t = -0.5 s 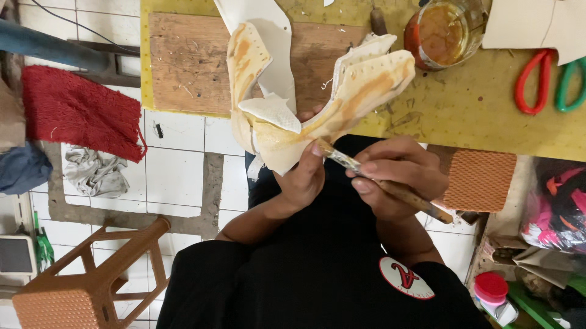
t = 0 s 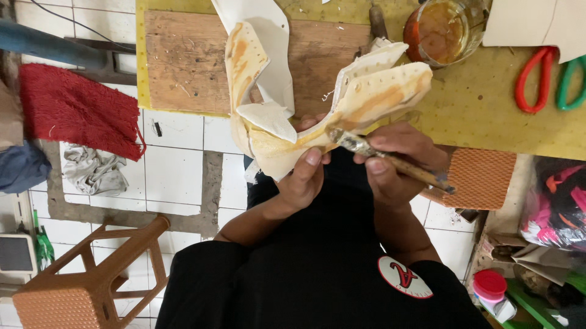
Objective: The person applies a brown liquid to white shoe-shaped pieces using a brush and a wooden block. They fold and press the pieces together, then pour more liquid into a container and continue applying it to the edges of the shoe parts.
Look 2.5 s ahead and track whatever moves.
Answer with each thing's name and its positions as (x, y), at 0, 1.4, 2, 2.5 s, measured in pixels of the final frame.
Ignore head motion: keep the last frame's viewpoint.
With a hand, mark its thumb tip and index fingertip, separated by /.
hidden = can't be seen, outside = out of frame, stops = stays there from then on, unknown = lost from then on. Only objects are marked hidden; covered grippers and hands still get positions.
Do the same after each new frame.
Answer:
wooden-handled glue brush: (390, 161) (384, 181) (375, 184) (388, 184)
right hand: (374, 158)/(381, 144) (357, 174)/(361, 161) (346, 174)/(354, 162) (359, 167)/(364, 158)

